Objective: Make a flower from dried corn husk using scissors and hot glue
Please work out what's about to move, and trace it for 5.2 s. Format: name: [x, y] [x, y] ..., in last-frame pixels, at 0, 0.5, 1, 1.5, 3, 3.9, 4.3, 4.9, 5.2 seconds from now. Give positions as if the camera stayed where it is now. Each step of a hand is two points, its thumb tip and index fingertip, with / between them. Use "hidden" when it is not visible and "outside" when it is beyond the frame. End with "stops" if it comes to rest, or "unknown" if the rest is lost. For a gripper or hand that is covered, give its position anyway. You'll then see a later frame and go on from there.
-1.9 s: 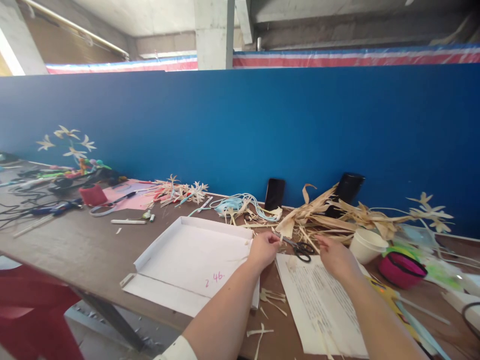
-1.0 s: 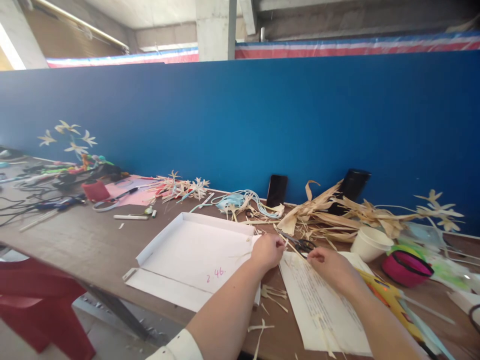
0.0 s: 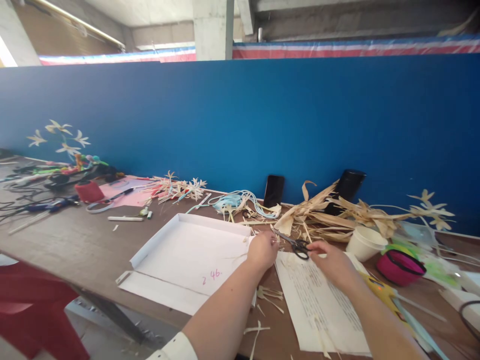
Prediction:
small pale corn husk strip: [277, 238] [280, 241] [282, 243] [284, 245] [286, 244] [283, 236] [283, 236] [280, 237] [277, 237]
left hand: [276, 243]/[276, 239] [277, 246]/[278, 245] [278, 244]/[281, 245] [284, 248]/[284, 251] [287, 246]/[285, 242] [286, 236]/[283, 236] [286, 235]/[282, 238] [281, 235]/[279, 237] [277, 236]/[276, 237]
right hand: [311, 252]/[308, 248] [296, 256]/[295, 260] [300, 254]/[298, 259] [297, 260]/[298, 263] [304, 249]/[301, 243] [302, 246]/[300, 238] [305, 244]/[303, 238] [305, 244]/[303, 238] [298, 244]/[297, 239]

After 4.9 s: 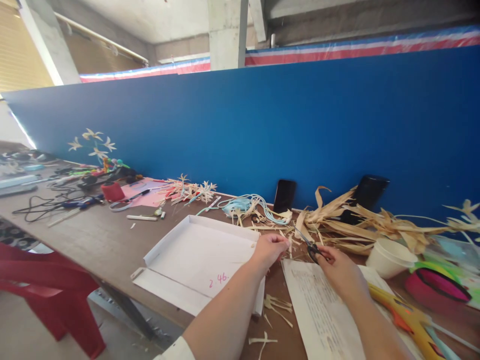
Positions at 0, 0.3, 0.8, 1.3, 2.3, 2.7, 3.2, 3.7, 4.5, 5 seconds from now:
thin folded corn husk strip: hidden hidden [319, 242] [327, 246] [322, 242] [319, 243] [315, 243] [314, 243] [308, 246] [307, 248]
small pale corn husk strip: [289, 245] [286, 244] [288, 246] [297, 264] [267, 228] [259, 206] [252, 250] hidden hidden hidden
left hand: [291, 243]/[289, 244] [286, 243]/[286, 244] [289, 249]/[288, 251] [297, 262]/[297, 265] [267, 227]/[269, 227] [260, 203]/[260, 203] [248, 251]/[249, 254] [251, 257]/[249, 257] [315, 250]/[306, 252] [314, 253]/[307, 257]
right hand: [318, 254]/[316, 247] [310, 253]/[308, 248] [323, 248]/[321, 246] [329, 248]/[327, 246] [325, 246]/[323, 245] [321, 247]/[318, 243] [317, 247]/[314, 244] [316, 248]/[312, 244] [313, 245]/[306, 246] [311, 246]/[307, 251]

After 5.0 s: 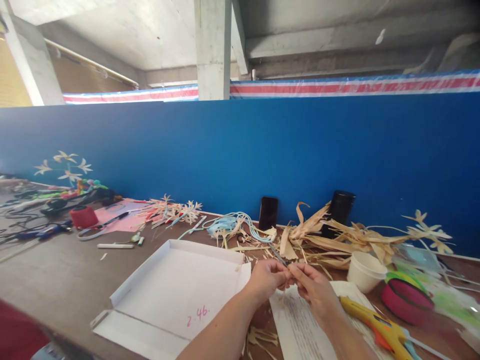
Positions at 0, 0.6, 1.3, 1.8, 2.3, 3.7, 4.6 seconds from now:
thin folded corn husk strip: [289, 268] [289, 270] [280, 266] [279, 265] [287, 269] [292, 267] [294, 268]
left hand: [294, 273]/[289, 278] [294, 274]/[290, 277] [282, 262]/[278, 266] [281, 263]/[279, 266] [282, 262]/[279, 266] [290, 276]/[287, 275] [293, 277]/[287, 277]
right hand: [292, 265]/[290, 271] [292, 266]/[289, 269] [292, 292]/[289, 291] [292, 287]/[293, 291] [290, 275]/[289, 272] [294, 268]/[294, 272] [294, 269]/[295, 274]

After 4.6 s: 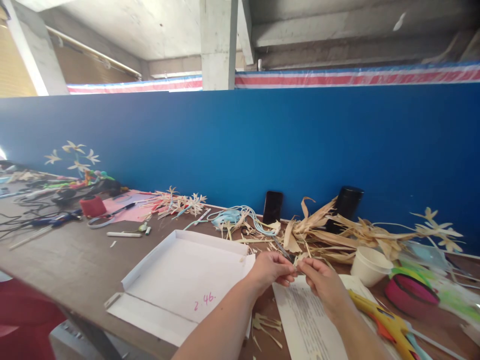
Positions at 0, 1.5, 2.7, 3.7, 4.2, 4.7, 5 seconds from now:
left hand: [298, 268]/[292, 268] [294, 262]/[290, 265] [294, 263]/[293, 265] [297, 267]/[293, 268] [297, 268]/[290, 263] [292, 261]/[292, 263] [291, 262]/[292, 264]
right hand: [299, 261]/[299, 266] [297, 260]/[296, 262] [301, 257]/[299, 261] [300, 257]/[299, 261] [299, 258]/[298, 260] [297, 259]/[296, 256] [296, 259]/[293, 257]

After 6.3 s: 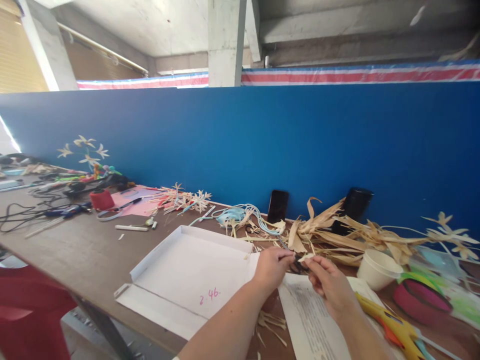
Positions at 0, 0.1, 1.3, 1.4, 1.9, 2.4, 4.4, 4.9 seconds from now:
thin folded corn husk strip: [304, 257] [304, 257] [305, 262] [305, 262] [305, 262] [305, 262] [294, 258] [296, 258]
left hand: [295, 258]/[298, 258] [297, 258]/[299, 257] [304, 269]/[301, 267] [304, 270]/[301, 267] [304, 271]/[301, 268] [303, 271]/[302, 268] [295, 260]/[294, 262] [296, 260]/[295, 262]

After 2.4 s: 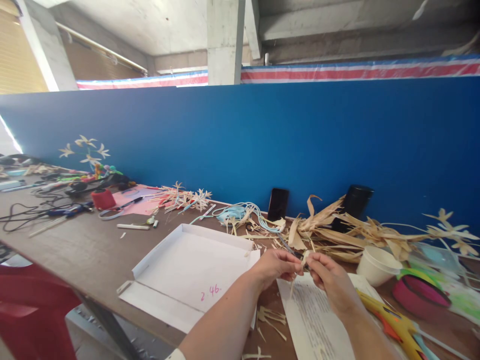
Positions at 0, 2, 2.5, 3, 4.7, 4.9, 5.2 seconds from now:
yellow hot glue gun: [395, 321] [395, 321] [392, 314] [389, 277] hidden hidden [307, 239]
thin folded corn husk strip: [305, 259] [294, 255] [296, 255] [292, 252] [277, 231] stops
left hand: [303, 267]/[302, 264] [295, 257]/[294, 259] [296, 257]/[295, 259] [294, 255]/[293, 256] [278, 236]/[277, 243] unknown

